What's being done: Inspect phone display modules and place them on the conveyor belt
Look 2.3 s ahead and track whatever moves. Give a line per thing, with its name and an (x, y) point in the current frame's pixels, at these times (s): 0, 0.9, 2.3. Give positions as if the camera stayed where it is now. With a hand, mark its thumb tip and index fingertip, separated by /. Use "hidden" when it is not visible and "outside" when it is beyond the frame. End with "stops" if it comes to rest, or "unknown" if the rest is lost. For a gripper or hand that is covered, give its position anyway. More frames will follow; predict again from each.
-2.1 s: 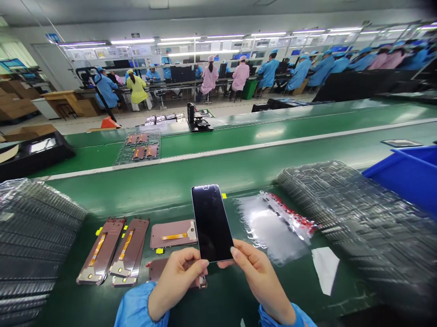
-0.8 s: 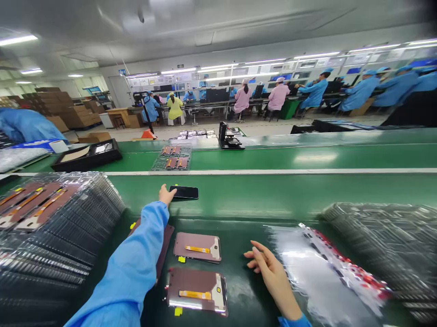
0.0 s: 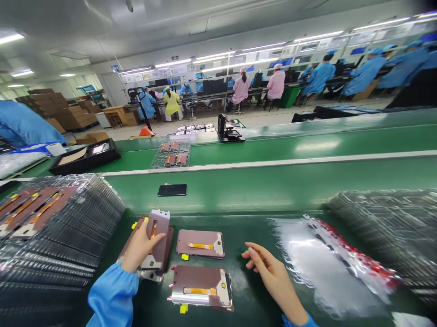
copper-backed display module: (156, 240) (237, 288) (238, 261)
left hand: (165, 233)/(158, 223) (237, 269)/(240, 258) (225, 235)/(218, 236)
right hand: (250, 250)/(244, 247) (249, 267)/(246, 272) outside

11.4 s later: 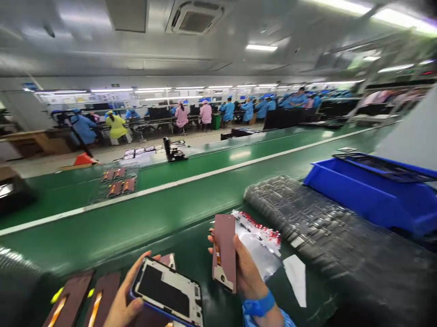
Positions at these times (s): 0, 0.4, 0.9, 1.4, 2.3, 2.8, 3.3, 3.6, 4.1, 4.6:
copper-backed display module: (225, 252) (197, 282) (190, 309) (192, 313) (192, 313) (190, 314) (187, 311) (183, 302) (180, 280) (191, 260)
blue-edged phone frame: (168, 292) (179, 315) (180, 316) (183, 320) (184, 319) (182, 319) (183, 314) (183, 304) (180, 283) (191, 262)
left hand: (136, 297)/(146, 255) outside/(165, 269) outside/(176, 271) outside/(177, 272) outside/(179, 273) outside/(179, 275) outside/(174, 272) (158, 268)/(169, 264) (155, 266)/(172, 262) (185, 305)/(181, 326)
right hand: (232, 236)/(216, 230) (201, 325)/(194, 273) outside/(183, 291) outside/(183, 294) outside/(182, 296) outside/(180, 298) outside/(176, 295) (201, 299)/(193, 267) (197, 295)/(189, 302) (206, 282)/(195, 277)

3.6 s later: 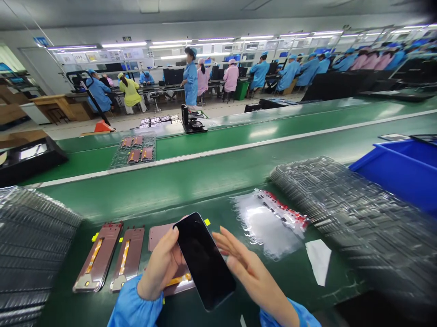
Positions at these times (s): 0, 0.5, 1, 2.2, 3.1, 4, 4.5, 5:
copper-backed display module: (204, 260) (200, 243) (211, 226) (210, 228) (214, 234) (188, 201) (162, 190) (162, 190)
blue-edged phone frame: (204, 262) (200, 245) (211, 228) (210, 229) (214, 236) (188, 203) (162, 191) (162, 191)
left hand: (180, 229)/(190, 227) (178, 228)/(194, 226) (207, 264)/(202, 278) (201, 260)/(203, 277) (207, 268)/(206, 296) (177, 188)/(179, 187) (147, 201)/(144, 201) (141, 256)/(122, 260)
right hand: (225, 263)/(215, 233) (220, 258)/(210, 261) (229, 248)/(216, 241) (233, 258)/(216, 241) (227, 254)/(222, 260) (220, 226)/(215, 223) (218, 231)/(216, 229) (213, 238)/(211, 235)

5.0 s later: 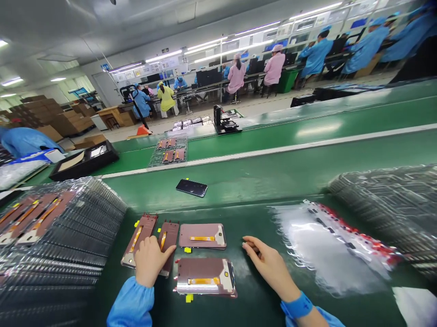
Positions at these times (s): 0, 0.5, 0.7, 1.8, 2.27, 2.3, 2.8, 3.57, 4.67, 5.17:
copper-backed display module: (167, 243) (171, 223) (169, 217) (242, 255) (244, 258) (245, 258) (248, 262) (257, 284) (231, 264) (235, 258)
left hand: (172, 245)/(157, 245) (176, 222)/(167, 213) (176, 214)/(167, 199) (231, 260)/(212, 222) unknown
right hand: (245, 244)/(243, 241) (246, 245)/(242, 241) (246, 244)/(242, 241) (247, 240)/(236, 237) (249, 236)/(241, 233) (249, 237)/(242, 232) (253, 264)/(243, 260) (254, 247)/(248, 251) unknown

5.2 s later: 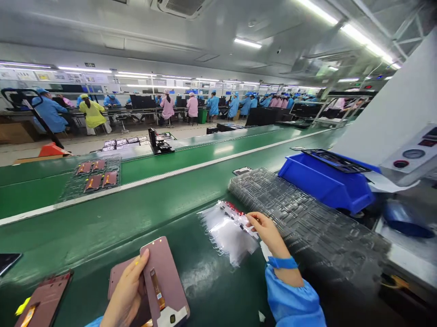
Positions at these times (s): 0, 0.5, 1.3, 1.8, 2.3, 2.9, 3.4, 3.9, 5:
copper-backed display module: (164, 283) (171, 276) (219, 223) (220, 210) (220, 213) (223, 222) (198, 285) (189, 283) (187, 301)
blue-edged phone frame: (242, 171) (242, 171) (242, 171) (242, 171) (254, 148) (186, 231) (177, 310) (176, 313) (179, 308)
left hand: (153, 254)/(155, 256) (155, 247)/(159, 244) (197, 187)/(196, 189) (220, 181)/(217, 174) (211, 171)/(205, 165) (158, 232)/(154, 212) (138, 326)/(153, 264) outside/(162, 262) outside/(170, 264)
right hand: (246, 212)/(246, 218) (233, 221)/(235, 217) (228, 206)/(205, 210) (232, 209)/(209, 209) (233, 209)/(211, 208) (232, 212)/(217, 207) (213, 308)/(201, 255) (202, 325)/(188, 276) outside/(177, 288)

